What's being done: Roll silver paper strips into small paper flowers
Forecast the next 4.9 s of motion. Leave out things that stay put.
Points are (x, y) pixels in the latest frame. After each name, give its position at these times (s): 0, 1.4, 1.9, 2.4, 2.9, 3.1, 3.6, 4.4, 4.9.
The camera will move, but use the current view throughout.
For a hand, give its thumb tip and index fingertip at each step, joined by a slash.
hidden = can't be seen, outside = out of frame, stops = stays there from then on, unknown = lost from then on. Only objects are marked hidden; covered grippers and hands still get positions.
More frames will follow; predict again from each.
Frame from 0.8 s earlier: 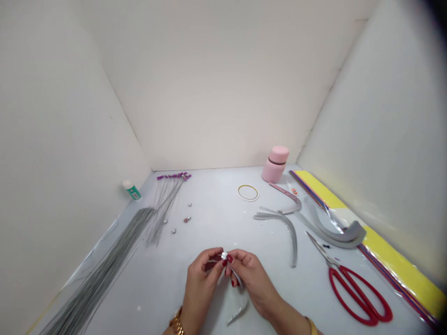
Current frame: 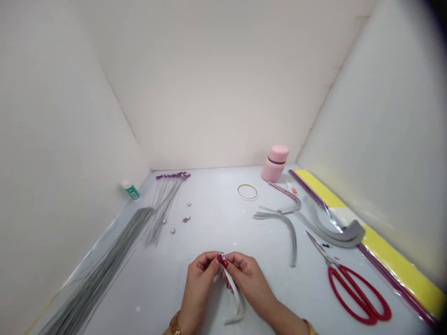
silver paper strip with rolled flower end: (227, 272) (227, 273) (229, 272) (224, 257) (224, 257) (223, 258) (221, 261) (223, 257) (221, 260)
left hand: (222, 256)/(225, 260) (221, 257)/(226, 258) (225, 261)/(230, 259) (224, 260)/(225, 254) (220, 259)/(224, 250) (222, 257)/(225, 260) (217, 256)/(221, 261) (221, 261)/(224, 256) (219, 253)/(223, 261)

